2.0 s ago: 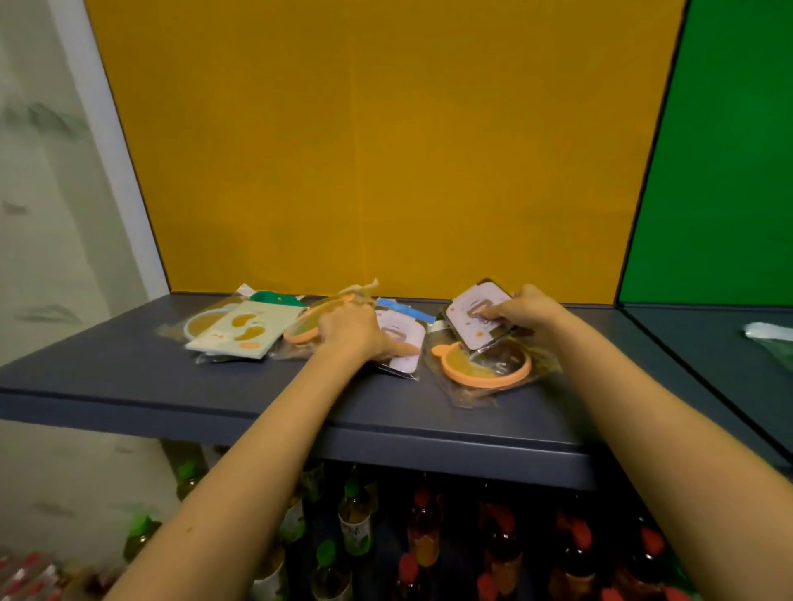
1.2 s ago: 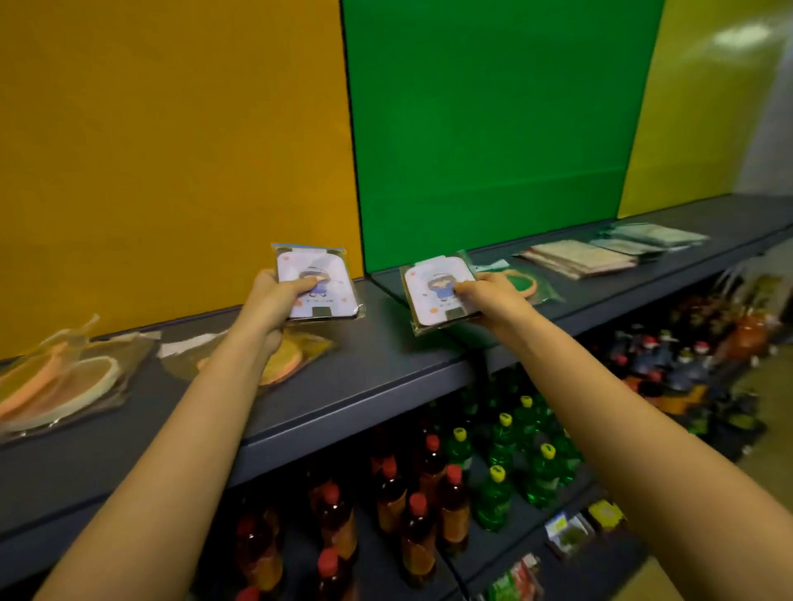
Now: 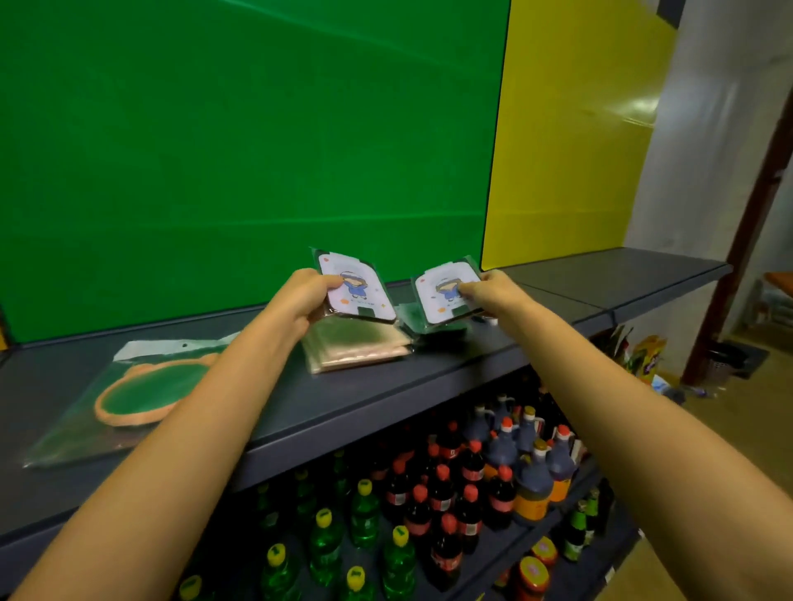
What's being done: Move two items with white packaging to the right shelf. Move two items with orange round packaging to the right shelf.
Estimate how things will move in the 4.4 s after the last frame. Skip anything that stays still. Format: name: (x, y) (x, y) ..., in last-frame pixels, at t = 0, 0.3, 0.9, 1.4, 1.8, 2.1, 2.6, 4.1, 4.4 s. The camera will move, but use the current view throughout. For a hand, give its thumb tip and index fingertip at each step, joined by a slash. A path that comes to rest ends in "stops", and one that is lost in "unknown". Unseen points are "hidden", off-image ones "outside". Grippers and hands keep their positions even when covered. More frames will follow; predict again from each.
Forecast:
white cartoon-print rectangular packet with blue header: (356, 288) (372, 275) (425, 309) stops
white cartoon-print rectangular packet: (449, 292) (421, 312) hidden hidden hidden hidden hidden hidden hidden
left hand: (340, 283)/(344, 287) (354, 273)/(357, 279) (402, 302)/(382, 315) (246, 347)/(202, 347) outside unknown
right hand: (454, 292)/(462, 293) (431, 305)/(449, 303) (446, 286)/(450, 286) (325, 312)/(306, 297) outside outside outside outside outside

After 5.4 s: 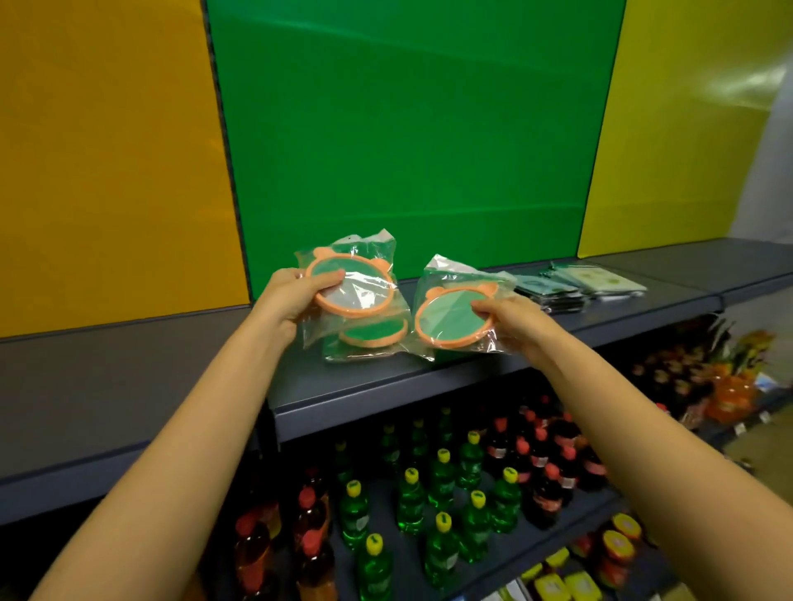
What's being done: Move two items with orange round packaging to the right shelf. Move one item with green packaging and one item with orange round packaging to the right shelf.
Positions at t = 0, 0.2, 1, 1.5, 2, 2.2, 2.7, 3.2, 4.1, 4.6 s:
bagged orange round mirror: (455, 317) (477, 303) (386, 285) (364, 311) (372, 312) stops
bagged orange round mirror: (351, 285) (385, 279) (370, 326) (370, 327) (370, 327) (370, 327) hidden hidden hidden hidden
bagged cream round mirror: outside outside outside outside outside outside outside outside outside (162, 339)
footprint-print packet with green header: outside outside outside outside outside outside outside outside outside (119, 325)
left hand: (346, 276)/(338, 284) (380, 272)/(374, 278) (355, 302)/(332, 324) (271, 318)/(264, 312) (46, 384)/(20, 386) outside outside outside outside (56, 336)/(79, 325)
right hand: (472, 306)/(475, 315) (494, 293)/(497, 300) (395, 281)/(408, 282) (372, 290)/(392, 273) (180, 348)/(174, 331) (24, 387)/(28, 369) outside outside outside (207, 330)/(203, 340)

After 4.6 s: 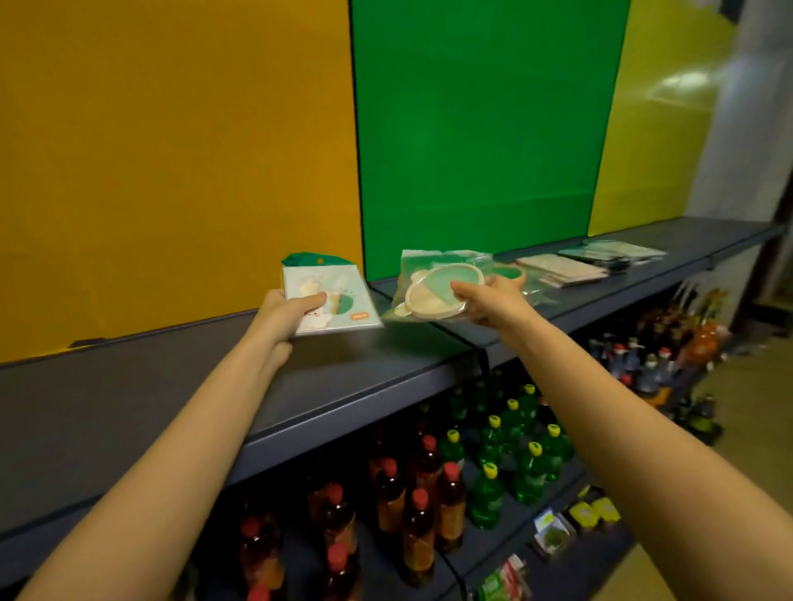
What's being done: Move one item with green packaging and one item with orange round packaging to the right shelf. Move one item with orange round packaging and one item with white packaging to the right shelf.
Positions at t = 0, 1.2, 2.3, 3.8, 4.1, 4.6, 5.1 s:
bagged cream round mirror: (444, 290) (494, 271) hidden (508, 275) stops
footprint-print packet with green header: (328, 297) (447, 230) (610, 234) hidden hidden hidden hidden
left hand: (327, 300)/(319, 295) (460, 230)/(450, 230) (618, 234)/(607, 238) (437, 382)/(402, 400) (287, 465)/(237, 492) outside outside
right hand: (452, 285)/(463, 290) (506, 261)/(513, 255) (662, 222)/(655, 226) (455, 330)/(426, 323) (327, 388)/(295, 382) outside/(36, 443) outside

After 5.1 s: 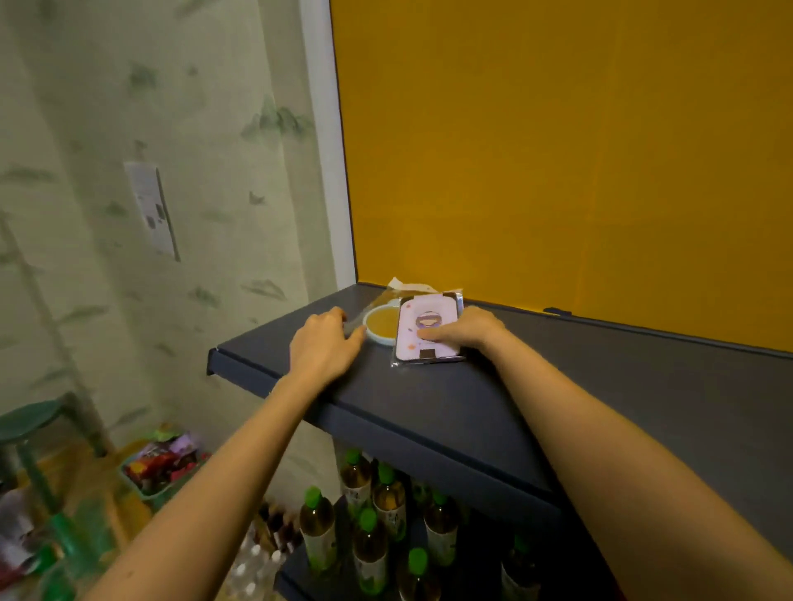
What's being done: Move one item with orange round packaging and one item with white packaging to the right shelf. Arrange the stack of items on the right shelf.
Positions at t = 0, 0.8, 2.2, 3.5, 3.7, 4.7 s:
bagged light blue round mirror: (388, 323) (488, 290) hidden hidden hidden hidden
white cartoon-print rectangular packet: (429, 327) (617, 314) hidden hidden hidden hidden
left hand: (364, 321)/(344, 322) (493, 291)/(489, 279) unknown
right hand: (416, 331)/(447, 327) (605, 311)/(635, 313) unknown

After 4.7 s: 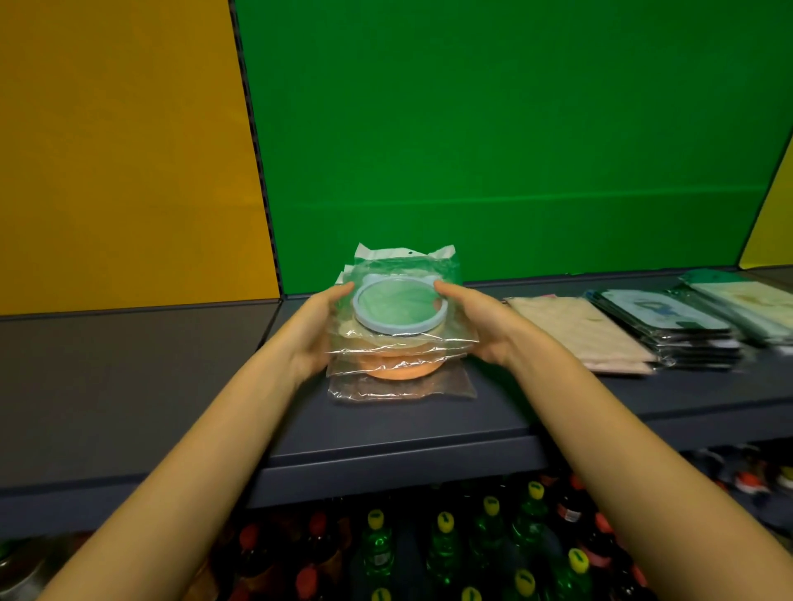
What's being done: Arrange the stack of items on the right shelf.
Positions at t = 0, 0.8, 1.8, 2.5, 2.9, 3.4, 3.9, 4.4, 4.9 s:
stack of beige quilted packets: (580, 332) (580, 332) (544, 330) (552, 328) (534, 331) (553, 332) stops
stack of cartoon-print rectangular packets: (684, 346) (684, 346) (684, 346) (684, 346) (684, 346) (684, 346) (671, 348) (683, 350) (666, 346)
left hand: (363, 287)/(377, 308) (554, 334)/(549, 318) (541, 337)/(548, 324) (570, 343)/(551, 319) (523, 345)/(525, 322) (570, 301)/(562, 268) (645, 317)/(667, 309) (659, 320)/(683, 311) (643, 315)/(647, 304)
right hand: (433, 286)/(429, 305) (600, 328)/(588, 307) (567, 324)/(554, 315) (571, 370)/(553, 331) (561, 328)/(545, 306) (664, 287)/(639, 274) (678, 303)/(652, 305) (687, 319)/(656, 307) (677, 309)/(646, 302)

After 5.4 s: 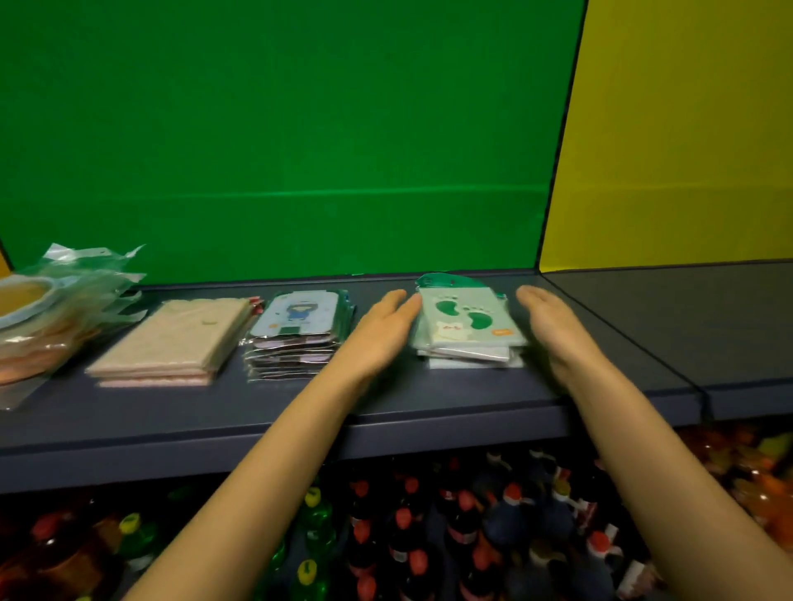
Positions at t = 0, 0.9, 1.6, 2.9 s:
left hand: (422, 295)/(412, 283) (433, 323)/(438, 303) (465, 341)/(461, 311) (453, 353)/(448, 315)
right hand: (514, 291)/(507, 288) (492, 276)/(498, 283) (491, 343)/(490, 303) (486, 353)/(478, 316)

